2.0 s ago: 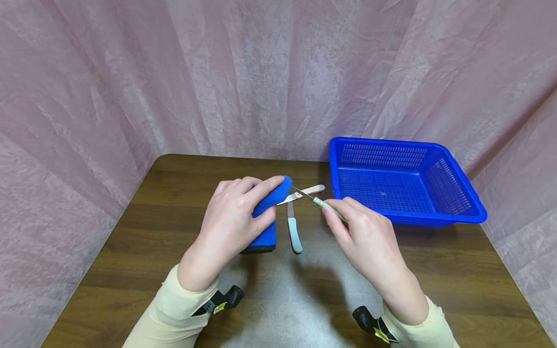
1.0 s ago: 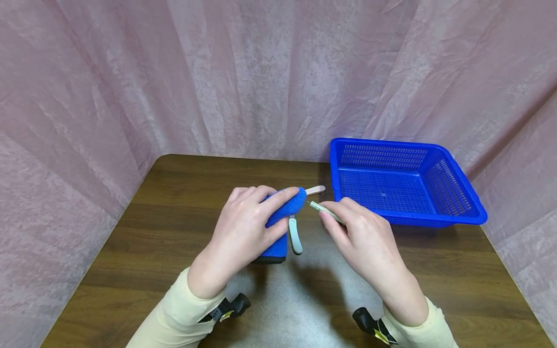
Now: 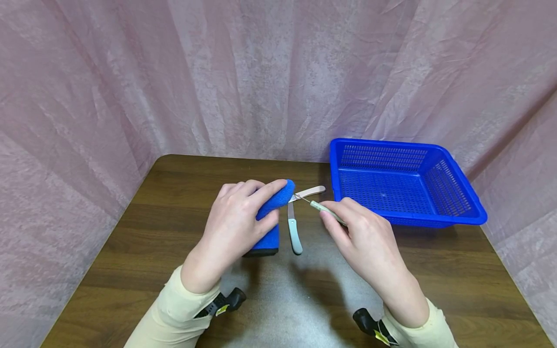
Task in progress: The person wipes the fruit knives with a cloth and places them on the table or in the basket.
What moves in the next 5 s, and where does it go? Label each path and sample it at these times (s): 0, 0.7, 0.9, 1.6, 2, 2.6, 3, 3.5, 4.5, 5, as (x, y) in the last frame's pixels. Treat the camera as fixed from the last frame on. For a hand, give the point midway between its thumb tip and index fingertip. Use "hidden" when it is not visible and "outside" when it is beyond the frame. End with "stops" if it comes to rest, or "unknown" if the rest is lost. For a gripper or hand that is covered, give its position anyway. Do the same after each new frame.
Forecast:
blue sponge cloth: (266, 214) (264, 213) (264, 213) (265, 214) (262, 211) (258, 209) (256, 207) (253, 211) (247, 217) (247, 221)
fruit knife with pale green handle: (316, 205) (316, 205) (317, 205) (319, 206) (318, 206) (314, 203) (325, 204) (352, 197) (370, 185) (361, 181)
right hand: (316, 211) (316, 210) (316, 210) (317, 211) (317, 211) (319, 208) (332, 207) (357, 201) (373, 184) (365, 184)

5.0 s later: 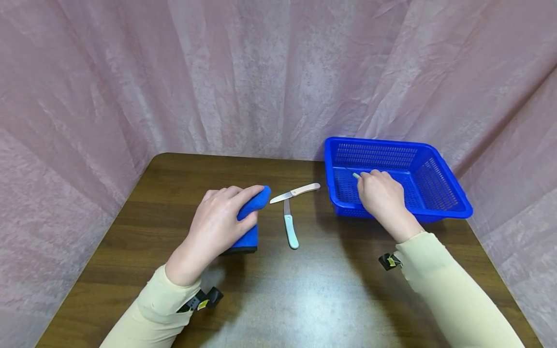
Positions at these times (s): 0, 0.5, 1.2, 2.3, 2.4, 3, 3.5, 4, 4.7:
blue sponge cloth: (245, 216) (247, 220) (250, 221) (249, 222) (248, 223) (249, 207) (256, 205) stops
fruit knife with pale green handle: (355, 175) (350, 179) (349, 189) (342, 191) (335, 185) stops
left hand: (258, 199) (259, 201) (262, 203) (261, 204) (261, 204) (263, 188) (268, 184) (265, 186) (267, 188)
right hand: (358, 180) (356, 185) (351, 195) (342, 186) (344, 181) (332, 180) (313, 199) (296, 223) (289, 227)

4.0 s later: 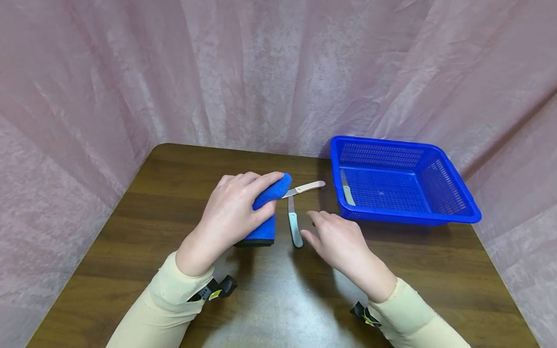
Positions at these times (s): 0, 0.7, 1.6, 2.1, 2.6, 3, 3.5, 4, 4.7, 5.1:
fruit knife with light blue handle: (293, 220) (294, 220) (294, 218) (294, 216) (297, 218) (294, 225) (293, 205) (296, 190) stops
right hand: (303, 223) (294, 226) (291, 225) (299, 229) (307, 233) (305, 237) (291, 217) (289, 201) stops

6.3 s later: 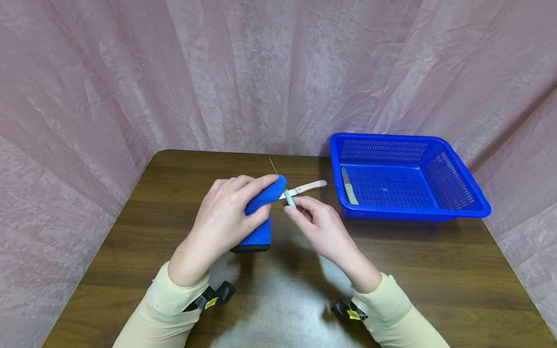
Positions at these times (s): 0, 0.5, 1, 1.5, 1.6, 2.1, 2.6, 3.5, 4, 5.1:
blue sponge cloth: (257, 211) (259, 212) (256, 210) (254, 208) (254, 208) (258, 213) (258, 213) (257, 212) (253, 206) (238, 197)
left hand: (270, 189) (271, 191) (270, 190) (267, 187) (268, 187) (272, 195) (272, 194) (271, 194) (266, 189) (249, 177)

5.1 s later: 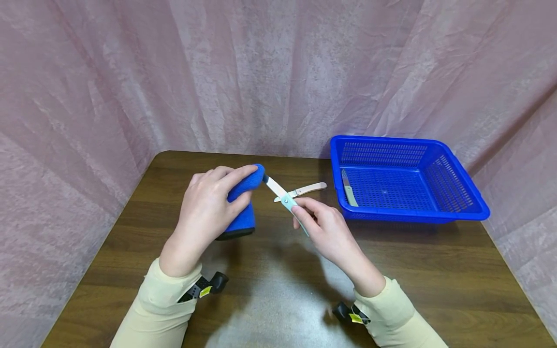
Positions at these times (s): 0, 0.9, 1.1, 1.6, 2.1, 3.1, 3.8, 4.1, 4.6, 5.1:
blue sponge cloth: (239, 197) (246, 203) (252, 207) (259, 215) (257, 212) (246, 204) (247, 204) (246, 204) (247, 205) (252, 209)
left hand: (250, 178) (259, 184) (265, 190) (273, 198) (270, 195) (258, 184) (259, 185) (259, 184) (259, 185) (266, 190)
right hand: (288, 209) (292, 208) (294, 209) (294, 208) (294, 208) (295, 210) (298, 205) (298, 202) (295, 201) (293, 201)

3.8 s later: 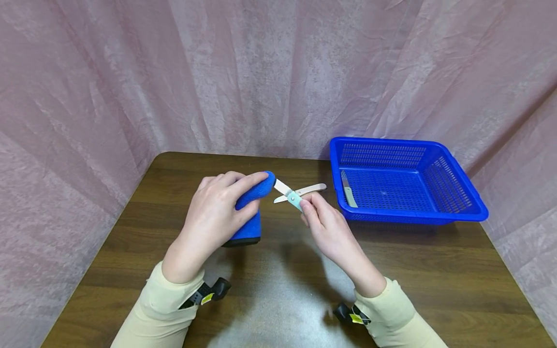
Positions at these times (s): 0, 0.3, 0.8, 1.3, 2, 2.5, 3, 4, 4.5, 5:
blue sponge cloth: (247, 205) (246, 205) (247, 206) (252, 209) (257, 214) (257, 214) (254, 211) stops
left hand: (259, 185) (259, 185) (259, 186) (266, 191) (270, 195) (271, 195) (268, 192) stops

